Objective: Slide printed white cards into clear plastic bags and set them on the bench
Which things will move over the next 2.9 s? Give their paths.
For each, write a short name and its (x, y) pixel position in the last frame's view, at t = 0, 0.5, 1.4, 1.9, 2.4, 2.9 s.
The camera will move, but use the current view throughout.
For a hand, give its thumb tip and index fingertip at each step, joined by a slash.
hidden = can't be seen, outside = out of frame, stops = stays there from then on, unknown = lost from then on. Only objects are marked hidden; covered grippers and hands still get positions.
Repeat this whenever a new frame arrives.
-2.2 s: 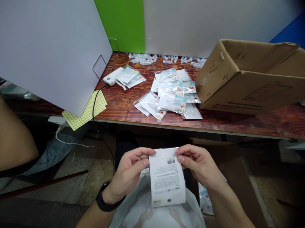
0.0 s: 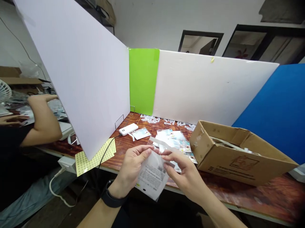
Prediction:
printed white card in clear bag: (152, 175) (165, 172) (163, 182) outside outside outside
thin white peel-off strip: (158, 142) (169, 148) (225, 132) hidden hidden hidden
left hand: (152, 148)/(154, 148) (168, 163)/(171, 155) (166, 156)/(161, 153) (161, 198)/(161, 183) outside outside
right hand: (165, 163)/(162, 160) (179, 163)/(171, 154) (224, 128)/(218, 132) (186, 202)/(178, 197) outside outside

